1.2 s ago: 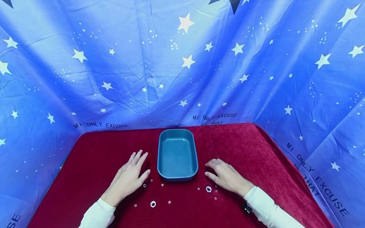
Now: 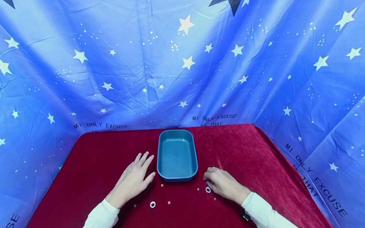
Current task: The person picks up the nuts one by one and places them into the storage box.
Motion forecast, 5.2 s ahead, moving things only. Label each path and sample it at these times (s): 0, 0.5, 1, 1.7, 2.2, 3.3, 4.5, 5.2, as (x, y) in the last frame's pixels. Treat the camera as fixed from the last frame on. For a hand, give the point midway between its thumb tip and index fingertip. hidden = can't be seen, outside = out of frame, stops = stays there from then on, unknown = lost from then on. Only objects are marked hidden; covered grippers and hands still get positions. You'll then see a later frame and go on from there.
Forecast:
tiny silver nut: hidden hidden hidden (199, 166) (190, 162) hidden hidden (174, 160)
right hand: (211, 183) (212, 183) (212, 181) (204, 167) (195, 163) (178, 156) (178, 156) (189, 156)

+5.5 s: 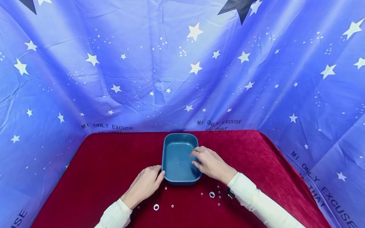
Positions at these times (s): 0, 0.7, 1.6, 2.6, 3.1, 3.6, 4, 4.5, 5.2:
right hand: (196, 160) (203, 162) (212, 171) (219, 182) (222, 185) (222, 186) (223, 187) (222, 187) (221, 190)

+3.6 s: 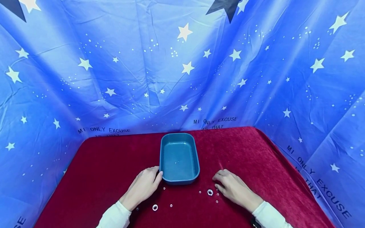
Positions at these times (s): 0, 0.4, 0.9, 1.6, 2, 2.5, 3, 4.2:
small silver nut: (216, 185) (216, 185) (215, 184) (214, 185) (211, 186) (209, 185) (206, 183) (192, 167)
right hand: (219, 184) (220, 184) (219, 185) (218, 187) (216, 188) (213, 187) (210, 184) (196, 168)

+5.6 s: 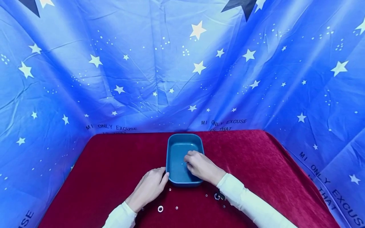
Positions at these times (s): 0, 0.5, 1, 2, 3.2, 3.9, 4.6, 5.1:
left hand: (172, 173) (172, 171) (172, 172) (172, 172) (171, 165) (173, 161) stops
right hand: (190, 164) (189, 164) (189, 167) (188, 167) (199, 166) (215, 173) (221, 179) (223, 186)

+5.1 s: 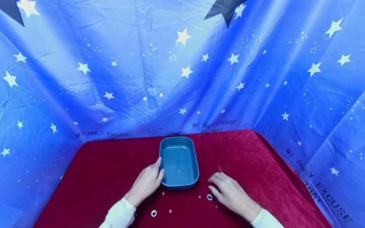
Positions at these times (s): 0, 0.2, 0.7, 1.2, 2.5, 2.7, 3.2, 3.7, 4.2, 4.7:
large silver hex nut: (210, 197) (210, 197) (210, 197) (210, 197) (209, 197) (209, 197) (209, 187) (206, 176) (201, 168) (198, 164)
right hand: (214, 185) (214, 188) (212, 194) (212, 198) (212, 199) (212, 199) (213, 187) (210, 176) (204, 170) (201, 166)

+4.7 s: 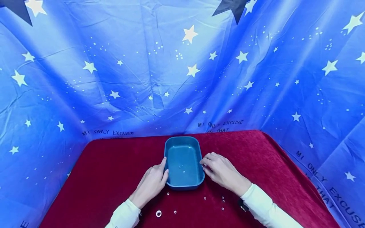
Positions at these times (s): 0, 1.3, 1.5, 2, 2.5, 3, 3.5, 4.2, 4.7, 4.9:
large silver hex nut: (204, 165) (193, 159) (191, 159) (185, 158) stops
right hand: (207, 167) (196, 160) (194, 160) (188, 159) (185, 160) (185, 160) (187, 161) (193, 150) (198, 149) (199, 149)

